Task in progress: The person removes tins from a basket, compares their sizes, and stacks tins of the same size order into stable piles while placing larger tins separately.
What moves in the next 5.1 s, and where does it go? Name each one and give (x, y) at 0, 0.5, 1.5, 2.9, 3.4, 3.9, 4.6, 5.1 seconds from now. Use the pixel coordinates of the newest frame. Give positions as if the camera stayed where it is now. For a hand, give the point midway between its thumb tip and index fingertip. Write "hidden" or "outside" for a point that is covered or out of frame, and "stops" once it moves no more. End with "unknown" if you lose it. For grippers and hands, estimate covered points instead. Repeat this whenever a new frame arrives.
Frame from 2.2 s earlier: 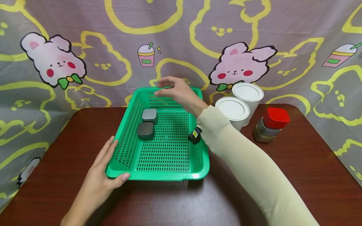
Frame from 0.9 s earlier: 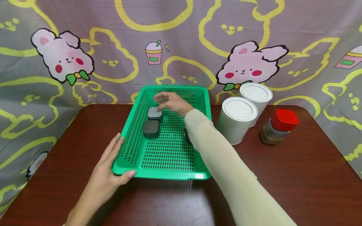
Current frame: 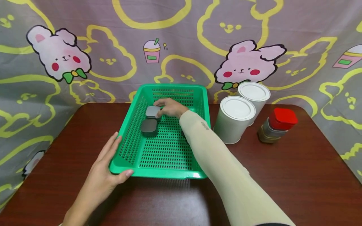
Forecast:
silver square tin: (153, 113) (153, 113) (151, 109) (154, 92) (178, 88) (223, 84) (273, 98) (292, 105)
right hand: (154, 111) (154, 111) (151, 105) (155, 87) (178, 83) (223, 81) (275, 92) (293, 101)

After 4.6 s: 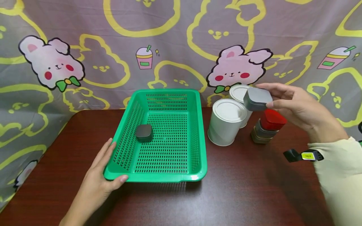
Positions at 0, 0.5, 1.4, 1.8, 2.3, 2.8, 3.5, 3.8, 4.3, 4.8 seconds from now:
silver square tin: (258, 99) (277, 106) (281, 109) stops
right hand: (263, 94) (281, 102) (285, 105) (284, 105) (285, 106) (289, 103) (273, 95) (251, 94) (211, 95) (182, 96)

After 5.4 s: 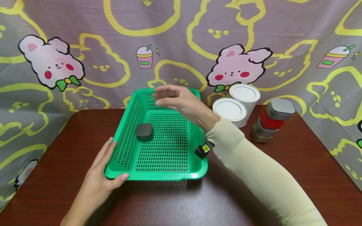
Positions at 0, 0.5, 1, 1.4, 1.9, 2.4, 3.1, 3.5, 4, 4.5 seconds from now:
black square tin: (144, 132) (144, 132) (144, 132) (144, 132) (144, 132) (144, 132) (144, 130) (142, 123) (140, 118) (146, 109)
right hand: (155, 97) (142, 104) (137, 107) (139, 117) (141, 126) (142, 128) (141, 128) (140, 120) (139, 114) (146, 106)

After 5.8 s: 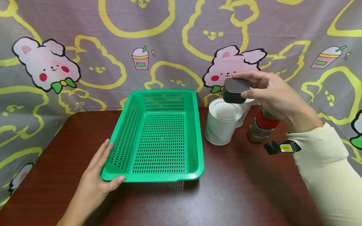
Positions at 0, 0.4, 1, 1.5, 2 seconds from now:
black square tin: (236, 90) (265, 91) (281, 98) stops
right hand: (236, 85) (269, 87) (285, 92) stops

